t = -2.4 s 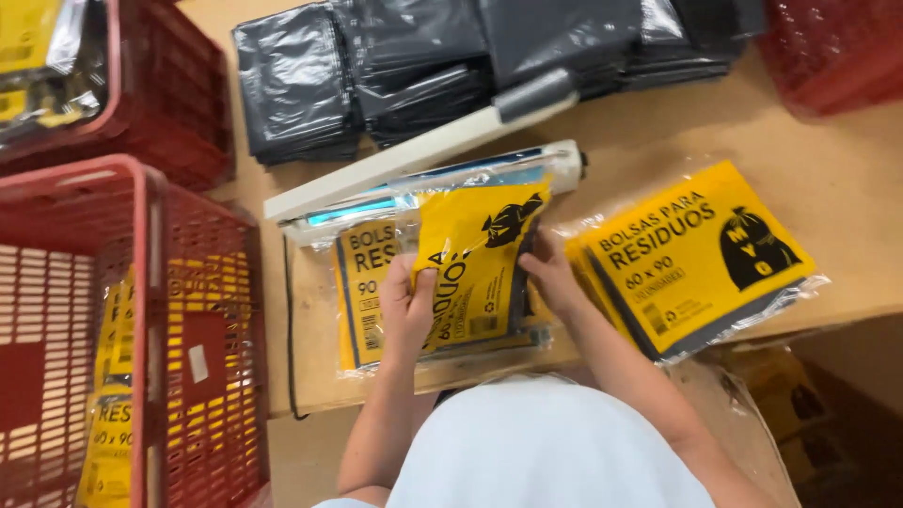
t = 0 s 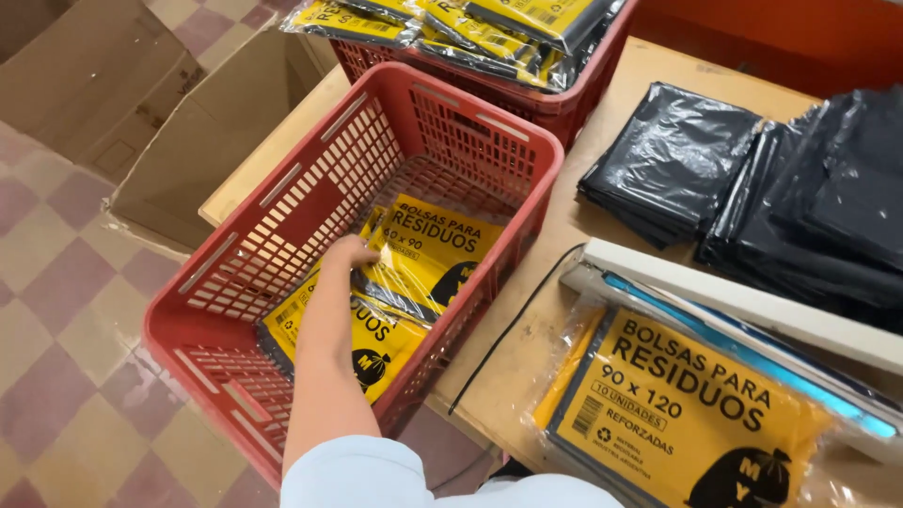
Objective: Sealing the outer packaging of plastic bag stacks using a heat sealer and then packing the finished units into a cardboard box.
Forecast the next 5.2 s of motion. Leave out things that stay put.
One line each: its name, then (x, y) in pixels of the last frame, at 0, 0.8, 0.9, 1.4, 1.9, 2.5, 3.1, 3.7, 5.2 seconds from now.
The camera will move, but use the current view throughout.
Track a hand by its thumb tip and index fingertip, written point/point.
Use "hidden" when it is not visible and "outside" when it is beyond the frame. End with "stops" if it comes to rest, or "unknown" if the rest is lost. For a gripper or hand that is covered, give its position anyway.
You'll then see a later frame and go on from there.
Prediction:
yellow 60x90 bag pack: (427, 258) (660, 355) (709, 434) (704, 478) (693, 444) (694, 432) (733, 456) (699, 428) (709, 423)
white heat sealer lever arm: (755, 308) (755, 308) (755, 308) (755, 308) (755, 308) (755, 308) (755, 308) (755, 308) (742, 333)
left hand: (383, 264)/(369, 260) (583, 464)/(580, 477) outside (643, 396)/(618, 377) (633, 323)/(635, 323) (626, 305)/(628, 306) (675, 363)/(677, 374) (626, 304)/(624, 303) (660, 366)/(626, 350)
right hand: (785, 477)/(765, 453) (752, 411)/(715, 367) (766, 443)/(777, 421) (765, 449)/(784, 443) (800, 404)/(808, 400) (820, 380)/(823, 371) (800, 425)/(818, 423) (804, 391)/(805, 383) (757, 322)/(771, 339)

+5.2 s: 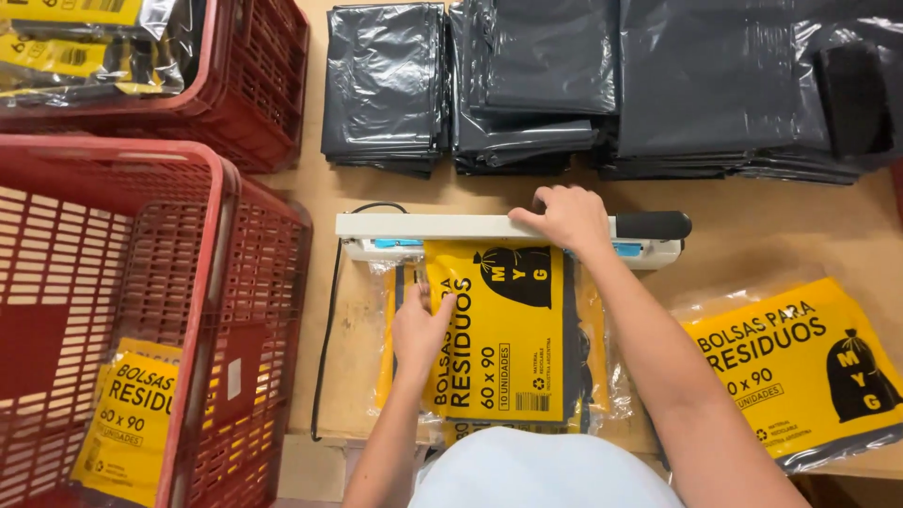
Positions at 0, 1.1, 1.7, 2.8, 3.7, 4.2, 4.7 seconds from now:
yellow 60x90 bag pack: (498, 330) (496, 329) (511, 332) (761, 343) (785, 358) stops
yellow 60x90 bag pack: (508, 428) (508, 428) (508, 428) (507, 364) (497, 341) (502, 319) (501, 318)
white heat sealer lever arm: (511, 226) (513, 226) (542, 215) (542, 215) (542, 215) (542, 215) (523, 222)
left hand: (455, 295)/(432, 291) (469, 299)/(425, 286) (479, 325)/(445, 301) (456, 327)/(460, 325) (432, 279)/(435, 281) (423, 253)/(432, 257) (418, 252)/(427, 256)
right hand: (511, 213)/(539, 215) (511, 209)/(539, 216) (586, 258)/(590, 251) (876, 400)/(894, 394) (577, 282)/(584, 285) (584, 239)/(592, 246) (504, 196)/(535, 212)

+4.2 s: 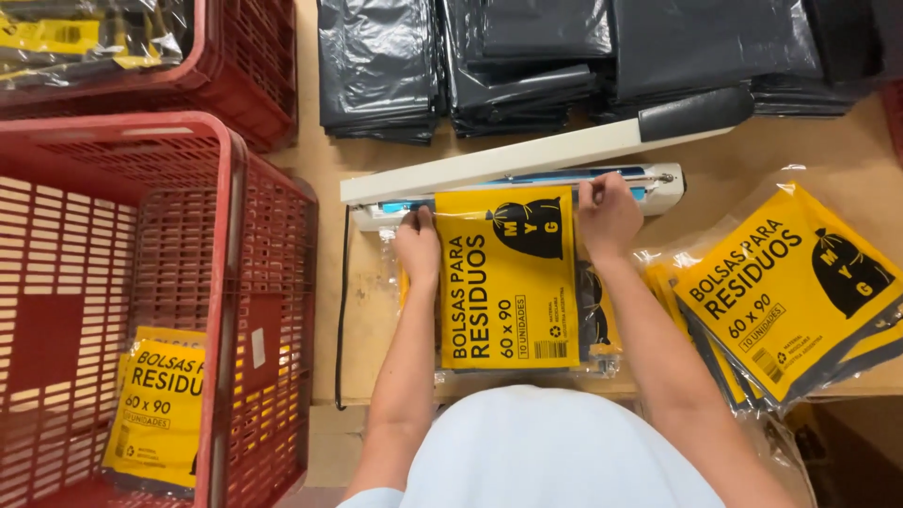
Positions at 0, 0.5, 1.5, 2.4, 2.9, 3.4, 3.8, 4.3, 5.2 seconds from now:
yellow 60x90 bag pack: (508, 278) (507, 277) (502, 291) (508, 279) (528, 286) (709, 279) (753, 265) (727, 277) (777, 296)
white heat sealer lever arm: (543, 151) (523, 171) (515, 179) (521, 173) (545, 176) stops
left hand: (427, 213)/(435, 217) (421, 213)/(431, 218) (460, 239)/(453, 247) (462, 264)/(441, 255) (484, 299)/(489, 303) (681, 315)/(673, 290) (717, 274)/(699, 265) (723, 339)/(689, 329) (789, 345)/(724, 319)
right hand: (583, 186)/(592, 192) (502, 145)/(534, 161) (493, 162)/(531, 170) (507, 144)/(529, 151) (578, 261)/(580, 195) outside (842, 220)/(849, 219) (831, 229)/(843, 237) (876, 275)/(873, 273)

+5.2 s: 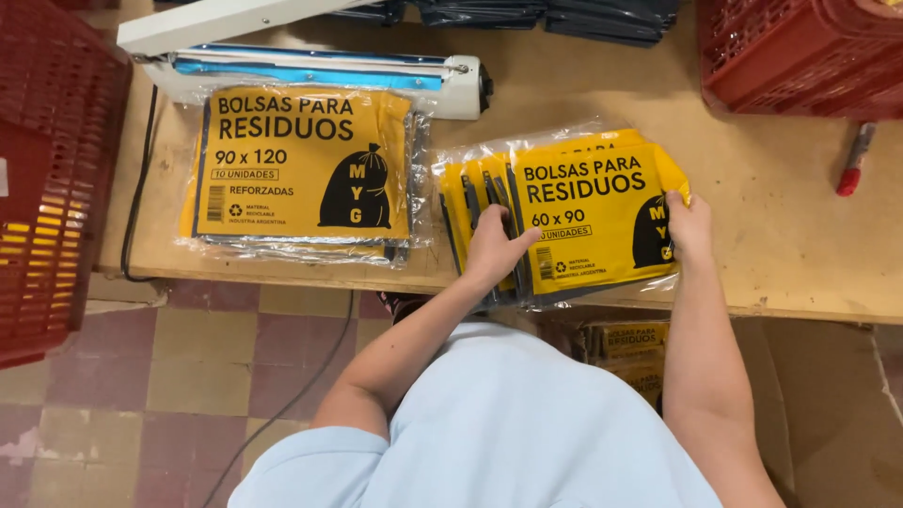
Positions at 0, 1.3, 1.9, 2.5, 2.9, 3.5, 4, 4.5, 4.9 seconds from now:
yellow 60x90 bag pack: (595, 219) (535, 224) (530, 213) (511, 269) (523, 225) (575, 285) (543, 282) (560, 158) (566, 153)
stack of yellow bag packs: (562, 219) (532, 223) (529, 207) (514, 263) (523, 220) (572, 286) (541, 283) (556, 160) (563, 156)
left hand: (548, 231)/(514, 216) (496, 228)/(468, 228) (466, 182)/(486, 204) (457, 220)/(469, 228) (458, 211)/(445, 209) (550, 284)/(543, 295) (529, 278)/(519, 299) (516, 220)/(509, 235) (512, 246)/(511, 256)
right hand: (661, 190)/(667, 194) (612, 190)/(599, 222) (581, 180)/(566, 225) (598, 273)/(557, 298) (608, 213)/(597, 244) (622, 273)/(618, 288) (579, 270)/(580, 284) (605, 171)/(612, 154) (566, 278)/(580, 270)

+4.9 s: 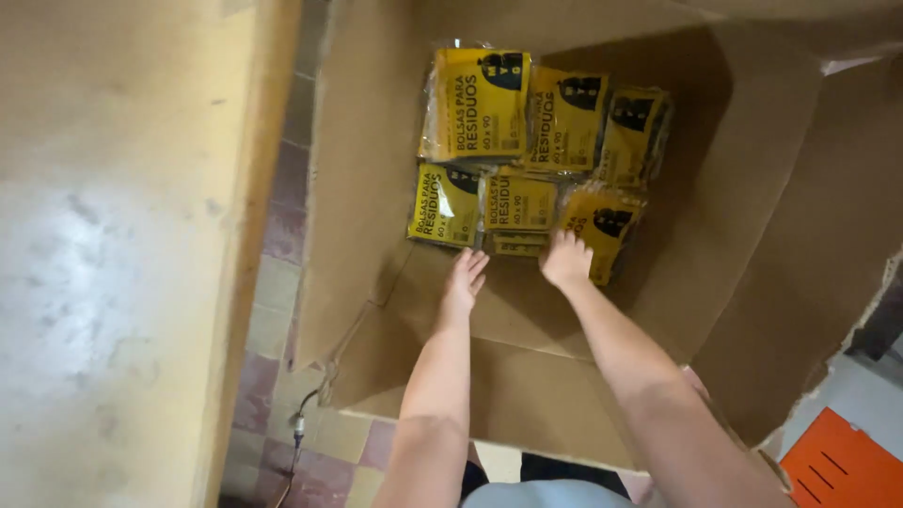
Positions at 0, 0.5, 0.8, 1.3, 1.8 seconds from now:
left hand: (468, 245)/(470, 249) (575, 363)/(573, 355) (472, 492)/(468, 493) outside outside
right hand: (546, 256)/(557, 235) (558, 305)/(555, 289) (568, 357)/(556, 349) (287, 504)/outside (234, 412)/(231, 402)

